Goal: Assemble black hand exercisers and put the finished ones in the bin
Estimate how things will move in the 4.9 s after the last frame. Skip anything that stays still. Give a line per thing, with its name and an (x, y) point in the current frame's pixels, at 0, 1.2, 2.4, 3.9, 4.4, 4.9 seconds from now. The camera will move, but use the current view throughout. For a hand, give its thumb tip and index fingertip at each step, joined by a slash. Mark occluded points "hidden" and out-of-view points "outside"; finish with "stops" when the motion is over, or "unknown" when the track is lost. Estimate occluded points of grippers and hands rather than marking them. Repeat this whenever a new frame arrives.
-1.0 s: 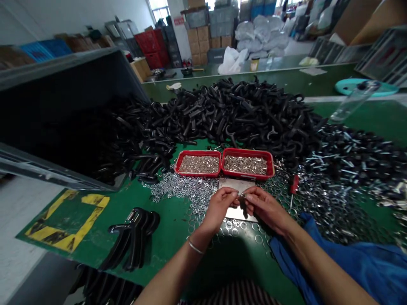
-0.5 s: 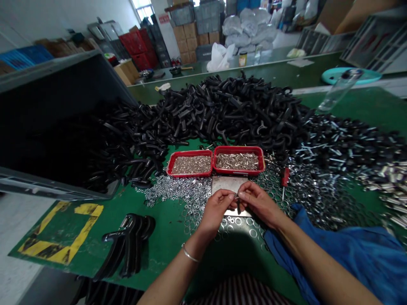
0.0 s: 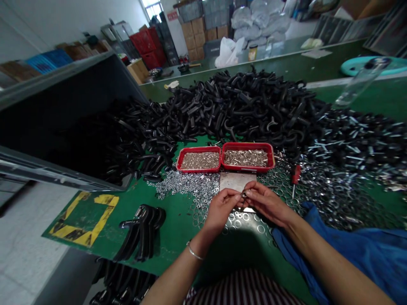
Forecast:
black plastic handle with spring socket: hidden hidden (194, 199) (244, 207) (238, 197) (233, 188)
metal coil spring: (244, 196) (246, 198) (256, 192) (254, 198) (240, 187) (228, 177)
wooden-handled claw hammer: hidden hidden hidden (312, 224) (302, 219) (302, 219)
left hand: (241, 195)/(241, 196) (211, 204)/(216, 196) (193, 185)/(189, 175) (252, 197)/(244, 197) unknown
right hand: (247, 193)/(247, 191) (245, 202)/(243, 193) (257, 193)/(257, 189) (290, 189)/(287, 180) (355, 194)/(346, 193) (273, 186)/(270, 185)

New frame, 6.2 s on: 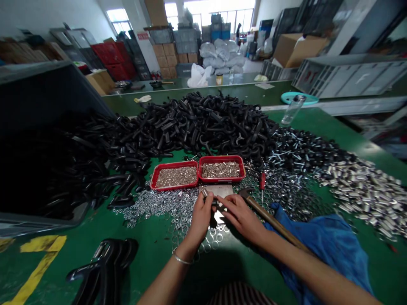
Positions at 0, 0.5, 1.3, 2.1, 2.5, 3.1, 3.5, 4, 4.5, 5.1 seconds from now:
black plastic handle with spring socket: (212, 209) (214, 206) (214, 208) (214, 209) (219, 217) (219, 222) (219, 208) (213, 203) (213, 203) (216, 203)
metal coil spring: (205, 193) (202, 190) (201, 192) (207, 195) (213, 201) (208, 202) (224, 195) stops
adjusting screw with black knob: hidden (273, 158) (221, 199) (220, 206) (222, 208) (218, 213) (220, 211) stops
wooden-handled claw hammer: (273, 223) (273, 223) (273, 223) (273, 223) (273, 223) (273, 223) (255, 208) (285, 229) (283, 231) (271, 227)
left hand: (212, 192)/(213, 196) (209, 187)/(211, 191) (207, 192)/(211, 196) (212, 196)/(215, 198) (217, 201)/(218, 202) (213, 203)/(214, 205) (226, 201)/(224, 201) (212, 168)/(213, 169) (212, 165)/(215, 165) (216, 192)/(214, 196)
right hand: (225, 211)/(217, 197) (276, 165)/(272, 163) (226, 204)/(222, 198) (220, 207)/(223, 218) (222, 205)/(223, 228) (219, 212)/(222, 219) (245, 207)/(243, 202) (260, 207)/(260, 206) (261, 210)/(263, 207) (255, 203)/(252, 213)

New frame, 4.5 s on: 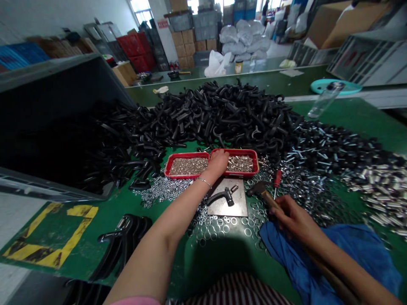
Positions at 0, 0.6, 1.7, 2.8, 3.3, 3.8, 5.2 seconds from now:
black plastic handle with spring socket: (222, 196) (225, 196) (222, 197) (227, 219) (235, 215) (260, 224) (236, 229)
black plastic handle with hooked end: hidden hidden hidden (211, 125) (200, 196) (236, 185) (225, 212)
metal coil spring: (234, 188) (234, 188) (231, 185) (230, 189) (232, 189) (262, 193) (240, 205)
wooden-handled claw hammer: (296, 233) (281, 226) (260, 198) hidden hidden (263, 195) (263, 195)
left hand: (224, 158)/(228, 158) (226, 185)/(224, 189) (231, 200)/(215, 181) (216, 128)/(214, 127) (205, 194)/(202, 186) (240, 188)/(238, 186) (238, 222)/(225, 208)
right hand: (272, 209)/(275, 206) (267, 200)/(262, 211) (253, 196)/(247, 191) (232, 198)/(233, 205) (235, 193)/(238, 199) (259, 197)/(261, 203) (232, 207)/(231, 212)

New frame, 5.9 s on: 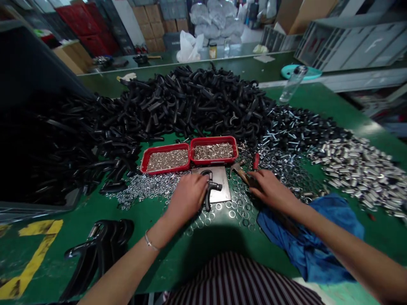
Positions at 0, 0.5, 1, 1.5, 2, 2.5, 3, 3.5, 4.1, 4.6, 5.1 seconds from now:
black plastic handle with hooked end: (202, 177) (197, 186) (197, 186) (197, 186) (197, 186) (200, 185) (191, 179) stops
wooden-handled claw hammer: (262, 197) (296, 202) (333, 225) (389, 207) (332, 207) (298, 201) hidden hidden hidden (278, 192) (278, 192)
blue cloth: (315, 237) (315, 237) (308, 219) (334, 222) (307, 239) (295, 220) stops
left hand: (213, 191)/(215, 182) (257, 204)/(256, 188) (289, 239)/(297, 230) (313, 246)/(318, 238) (276, 231)/(280, 223) (207, 195)/(204, 183) (202, 164)/(202, 160) (202, 147)/(203, 149) (197, 154)/(198, 152) (196, 176)/(197, 177) (199, 178)/(200, 180)
right hand: (248, 186)/(243, 173) (283, 197)/(278, 185) (315, 208)/(314, 201) (367, 189)/(364, 186) (326, 192)/(327, 192) (293, 195)/(293, 184) (219, 153)/(219, 154) (214, 148)/(214, 148) (214, 153)/(216, 156) (210, 165)/(212, 170) (209, 169)/(212, 170)

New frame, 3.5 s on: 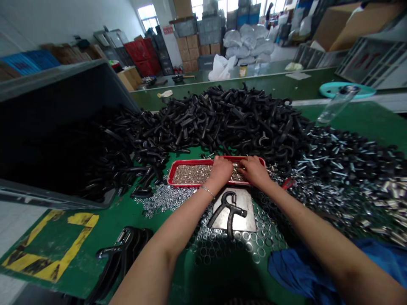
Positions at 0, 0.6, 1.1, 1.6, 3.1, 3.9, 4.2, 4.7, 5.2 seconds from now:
black plastic handle with hooked end: (221, 208) (221, 208) (218, 205) (216, 205) (229, 212) (223, 214) (225, 212) (238, 219) (234, 219)
adjusting screw with black knob: (244, 213) (244, 213) (244, 213) hidden (243, 227) (243, 225) (243, 225) hidden hidden
wooden-handled claw hammer: hidden hidden (329, 245) (329, 245) (347, 241) (272, 238) (311, 256) (317, 250) (317, 250)
red-handled screwdriver: (286, 184) (286, 184) (286, 184) (286, 184) (286, 184) (286, 184) (286, 184) (285, 181) (270, 184)
left hand: (228, 166)/(228, 167) (224, 175)/(226, 173) (220, 198)/(222, 199) (224, 201)/(224, 203) (238, 222)/(237, 208) (233, 223)/(222, 196) (233, 220)/(225, 195) (227, 215)/(223, 200) (228, 214)/(227, 200)
right hand: (241, 168)/(241, 168) (244, 178)/(245, 180) (236, 189)/(237, 193) (234, 191)/(237, 193) (321, 229)/(330, 229) (255, 222)/(247, 213) (279, 221)/(275, 223) (278, 183)/(288, 189) unknown

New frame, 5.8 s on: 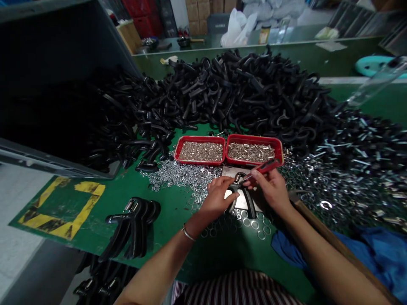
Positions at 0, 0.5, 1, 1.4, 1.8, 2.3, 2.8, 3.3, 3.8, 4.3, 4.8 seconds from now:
red-handled screwdriver: (263, 169) (260, 171) (247, 165) (264, 172) (250, 183) (266, 169) (262, 173) (243, 168) (265, 172) (245, 170) (257, 168)
right hand: (253, 172)/(254, 172) (251, 174)/(252, 174) (245, 167)/(243, 173) (255, 175)/(255, 175) (243, 183)/(246, 182) (258, 168)/(255, 168) (252, 176)/(250, 176) (248, 168)/(242, 175) (256, 176)/(254, 175) (241, 178)/(243, 180) (250, 174)/(248, 174)

